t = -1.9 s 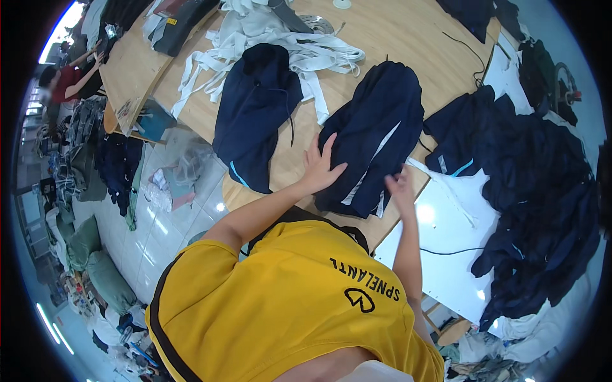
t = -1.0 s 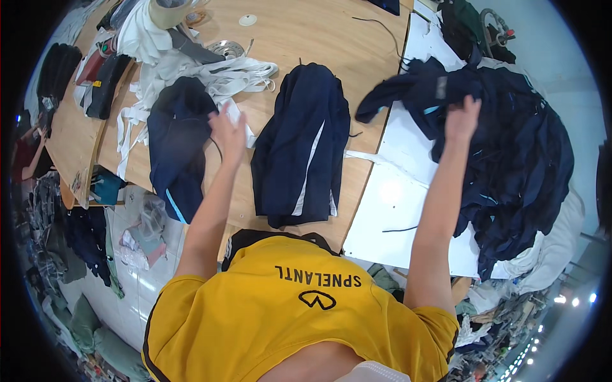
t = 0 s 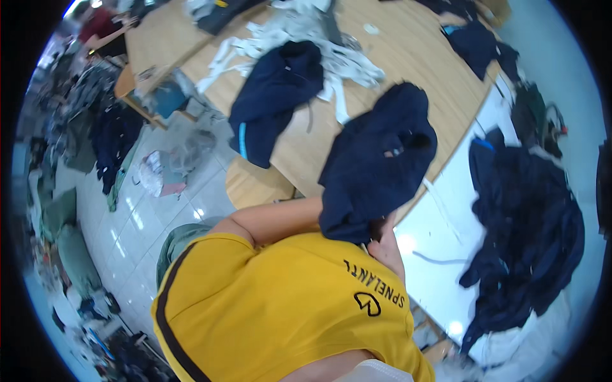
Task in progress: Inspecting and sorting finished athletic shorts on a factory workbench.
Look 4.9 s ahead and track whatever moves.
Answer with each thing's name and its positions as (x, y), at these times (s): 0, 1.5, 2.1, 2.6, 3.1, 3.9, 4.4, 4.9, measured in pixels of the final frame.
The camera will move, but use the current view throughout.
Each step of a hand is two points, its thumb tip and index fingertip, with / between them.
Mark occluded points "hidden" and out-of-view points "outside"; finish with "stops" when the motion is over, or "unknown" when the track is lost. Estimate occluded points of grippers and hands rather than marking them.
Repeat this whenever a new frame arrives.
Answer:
navy shorts with light blue stripes: (378, 172) (451, 249) stops
left hand: (405, 176)/(419, 168) (333, 214)/(343, 188) (327, 211)/(339, 186) (352, 237)/(328, 225) (379, 251)/(355, 231) (380, 250)/(357, 232) (382, 253)/(370, 235) (389, 264)/(378, 242)
right hand: (375, 249)/(386, 198) (409, 243)/(424, 247) (402, 251)/(422, 249) (426, 279)/(436, 276) (430, 276)/(439, 277) stops

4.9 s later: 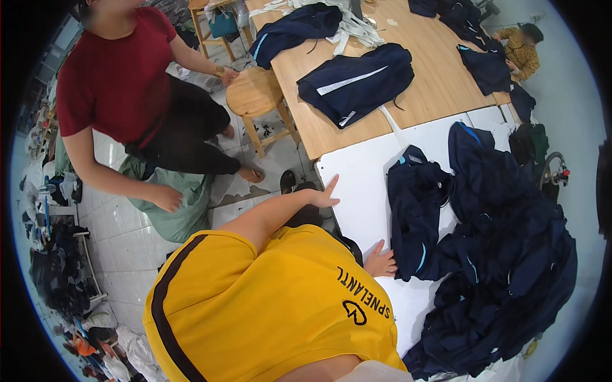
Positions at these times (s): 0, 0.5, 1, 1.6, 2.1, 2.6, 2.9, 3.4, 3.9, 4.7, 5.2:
left hand: (339, 203)/(335, 176) (337, 201)/(334, 174) (335, 200)/(332, 174) (335, 200)/(333, 173) (335, 201)/(332, 174) (335, 201)/(331, 174) (335, 200)/(332, 173) (335, 200)/(332, 173) (335, 200)/(332, 173) (334, 199)/(328, 178) (305, 199)/(309, 180)

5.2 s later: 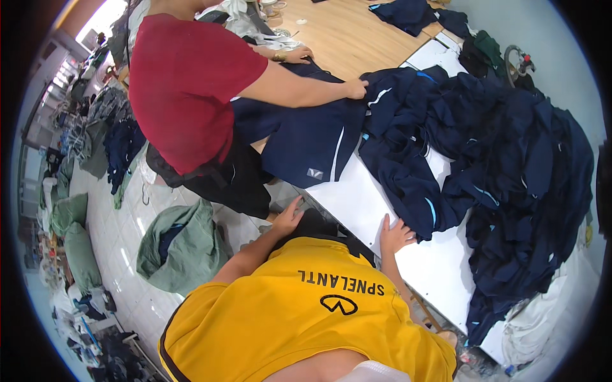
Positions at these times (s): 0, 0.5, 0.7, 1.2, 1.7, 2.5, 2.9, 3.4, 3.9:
navy shorts with light blue stripes: (402, 180) (402, 180) (402, 180) (402, 180) (402, 180) (402, 180) (402, 180) (379, 200) (364, 194)
left hand: (302, 215)/(298, 196) (287, 229)/(286, 223) (295, 220)/(294, 216) (312, 255)/(309, 251) (311, 258)/(308, 256) (318, 260)/(315, 257) (320, 257)/(317, 253) (354, 207)/(341, 193) (357, 217)/(345, 213)
right hand: (387, 217)/(404, 218) (401, 232)/(410, 228) (423, 245)/(431, 242) (451, 252)/(460, 252) (451, 252)/(460, 252) (452, 251)/(460, 251) (460, 245)/(467, 245) (370, 263)/(367, 253) (389, 192)/(395, 182)

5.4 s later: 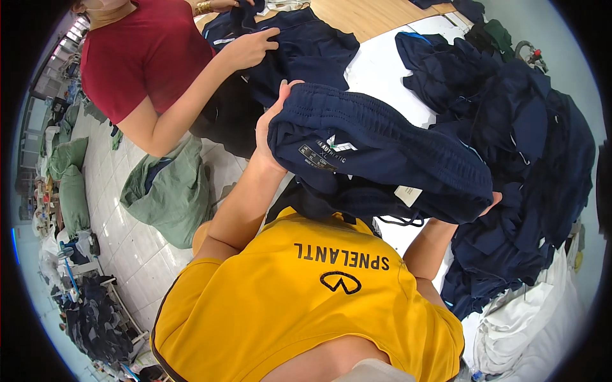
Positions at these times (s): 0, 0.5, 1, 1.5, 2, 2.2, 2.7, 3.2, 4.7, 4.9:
navy shorts with light blue stripes: (378, 158) (433, 140) (395, 123) (353, 173) (357, 174) (322, 159) (245, 202) (258, 153) (279, 55) (290, 58)
left hand: (276, 86)/(298, 84) (367, 178)/(373, 159) (297, 96)/(277, 77) (235, 130)/(227, 106) (247, 160)/(257, 125) (197, 102)/(189, 78) (108, 148)/(97, 126) (110, 94)/(92, 78) outside outside
right hand: (498, 200)/(483, 183) (490, 114)/(489, 83) (521, 160)/(515, 137) (495, 273)/(497, 233) (505, 213)/(507, 196) (471, 236)/(475, 197) (418, 237)/(407, 218) (407, 224)/(409, 215) (361, 48)/(346, 55) (366, 43)/(359, 52)

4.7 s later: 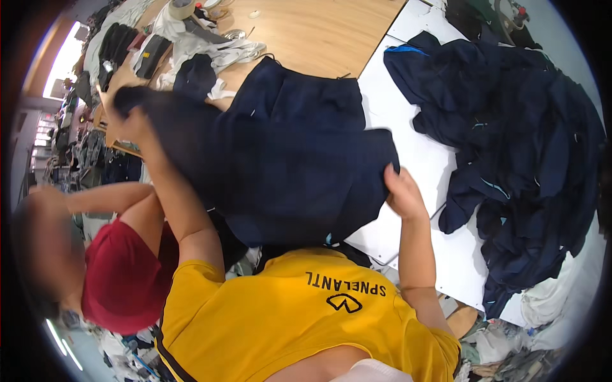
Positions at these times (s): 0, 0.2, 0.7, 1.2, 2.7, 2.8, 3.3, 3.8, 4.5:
navy shorts with light blue stripes: (277, 172) (281, 143) (285, 121) (279, 119) stops
navy shorts with light blue stripes: (442, 122) (442, 122) (442, 122) (449, 128) (372, 203) (342, 193) (319, 195) (323, 200) (321, 200)
left hand: (133, 97)/(120, 89) (235, 63)/(223, 54) (277, 82)/(259, 73) (317, 175)/(324, 154) (344, 101)/(371, 115) (325, 103)/(352, 114) (296, 172)/(295, 146) (336, 162)/(342, 169) (311, 126)/(333, 143)
right hand: (382, 164)/(362, 165) (365, 104)/(358, 110) (376, 87)/(380, 84) (427, 142)/(431, 138) (537, 178)/(539, 159) (484, 163)/(492, 156) (353, 190)/(374, 189) (396, 204)/(386, 189) (393, 186)/(383, 181)

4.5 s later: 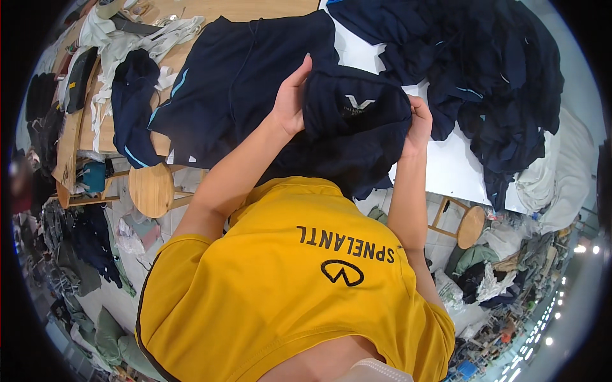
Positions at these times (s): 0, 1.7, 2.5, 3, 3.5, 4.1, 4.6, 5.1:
navy shorts with light blue stripes: (349, 129) (106, 102) (129, 94) stops
navy shorts with drawstring: (406, 59) (406, 59) (411, 58) (502, 63) (397, 116) (458, 170) (365, 132) (343, 136)
left hand: (310, 60)/(341, 70) (75, 44)/(71, 40) (223, 71)/(212, 60) (346, 50)/(340, 17) (240, 89)/(261, 96) (335, 131)/(331, 127) (317, 92)/(337, 112) (289, 103)/(298, 88)
right hand: (407, 98)/(399, 94) (375, 112)/(364, 91) (407, 67)/(414, 70) (541, 85)/(530, 51) (512, 150)/(504, 137) (484, 179)/(471, 189) (351, 170)/(326, 146) (391, 143)/(397, 134)

